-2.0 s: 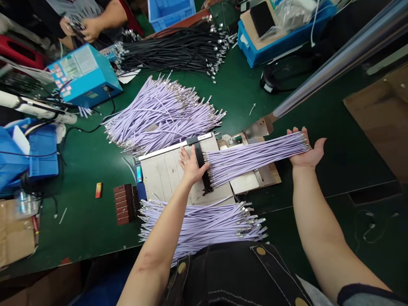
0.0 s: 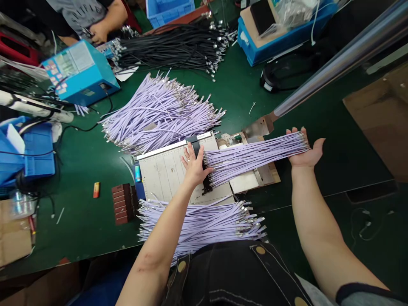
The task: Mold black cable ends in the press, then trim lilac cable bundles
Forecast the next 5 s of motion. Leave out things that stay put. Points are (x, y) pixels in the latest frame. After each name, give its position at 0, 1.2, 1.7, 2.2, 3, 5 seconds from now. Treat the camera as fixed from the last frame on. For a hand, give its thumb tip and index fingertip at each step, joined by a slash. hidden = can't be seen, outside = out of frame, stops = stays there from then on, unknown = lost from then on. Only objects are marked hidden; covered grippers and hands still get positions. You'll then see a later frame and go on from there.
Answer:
steel cutter lever: (341, 60) (341, 60) (341, 60) (341, 60) (341, 60) (336, 47)
left hand: (211, 169)/(203, 147) (210, 173)/(192, 153) (212, 179)/(195, 156) (214, 182)/(197, 158) (216, 185)/(199, 161) (231, 167)/(215, 151)
right hand: (327, 137)/(305, 129) (326, 138)/(305, 130) (326, 137)/(305, 130) (326, 138)/(305, 131) (327, 139)/(307, 131) (367, 108)/(370, 56)

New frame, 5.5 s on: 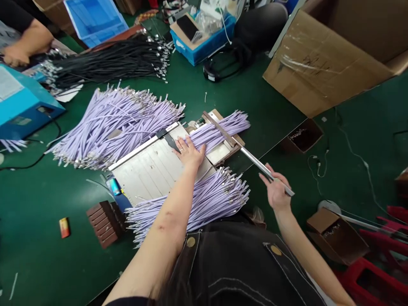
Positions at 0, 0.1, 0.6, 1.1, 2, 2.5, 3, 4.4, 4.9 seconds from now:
bundle of lilac cables: (218, 131) (219, 130) (227, 126) (226, 122) (251, 125) outside hidden hidden hidden
steel cutter lever: (240, 132) (244, 155) (222, 21) stops

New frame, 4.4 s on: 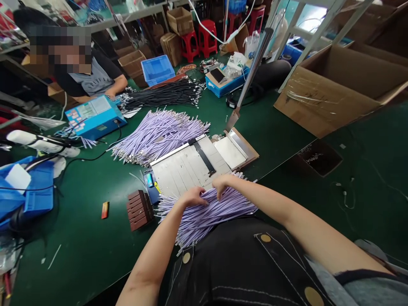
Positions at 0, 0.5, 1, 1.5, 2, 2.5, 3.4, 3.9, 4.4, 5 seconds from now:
bundle of lilac cables: hidden hidden (213, 184) (161, 175) (177, 127) (174, 126) (191, 138) (175, 138) (186, 146) (184, 143)
right hand: (220, 203)/(217, 192) (214, 188)/(208, 181) (221, 196)/(217, 194) (218, 217)/(217, 201) (150, 138)/(137, 113) (149, 164)/(156, 155) (170, 148)/(168, 142) (156, 154)/(152, 151) (169, 162)/(169, 159) (169, 164)/(172, 160)

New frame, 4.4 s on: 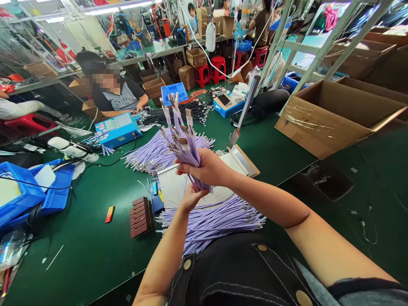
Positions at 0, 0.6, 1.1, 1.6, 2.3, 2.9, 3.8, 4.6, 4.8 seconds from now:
bundle of lilac cables: (191, 157) (190, 155) (201, 167) (199, 175) (201, 175) (199, 174) (214, 156) (240, 161) (240, 156)
left hand: (210, 190)/(210, 181) (218, 189)/(215, 184) (218, 189)/(215, 188) unknown
right hand: (177, 167)/(177, 165) (177, 169)/(179, 166) (187, 180)/(187, 170) (188, 187)/(184, 175) (191, 189)/(183, 168) (186, 179)/(186, 177) (201, 142)/(204, 141) (257, 146)/(257, 144) (257, 145)/(257, 144)

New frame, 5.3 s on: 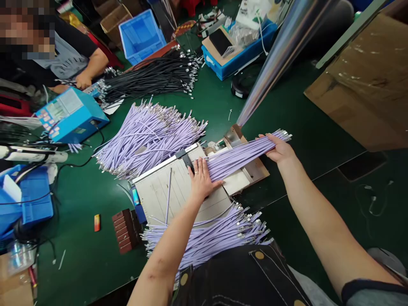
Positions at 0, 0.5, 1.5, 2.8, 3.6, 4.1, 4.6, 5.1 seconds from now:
left hand: (225, 179)/(206, 159) (223, 177)/(204, 159) (186, 169)/(172, 163) (196, 181)/(187, 171) (203, 180)/(183, 166) (203, 180)/(181, 167) (204, 180)/(184, 163) (203, 184)/(183, 167)
right hand: (269, 135)/(269, 134) (277, 128)/(271, 129) (285, 129)/(277, 125) (293, 130)/(277, 124) stops

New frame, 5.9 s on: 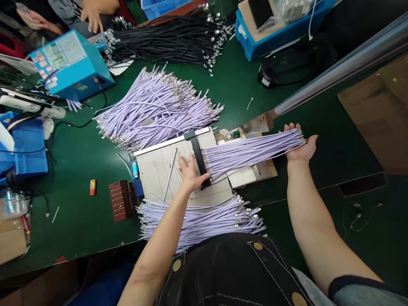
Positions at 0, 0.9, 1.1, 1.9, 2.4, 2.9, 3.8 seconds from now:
left hand: (208, 175)/(189, 154) (209, 178)/(191, 157) (207, 173)/(188, 157) (213, 181)/(194, 158) (212, 182)/(195, 159) (213, 179)/(197, 159) (229, 168)/(210, 148)

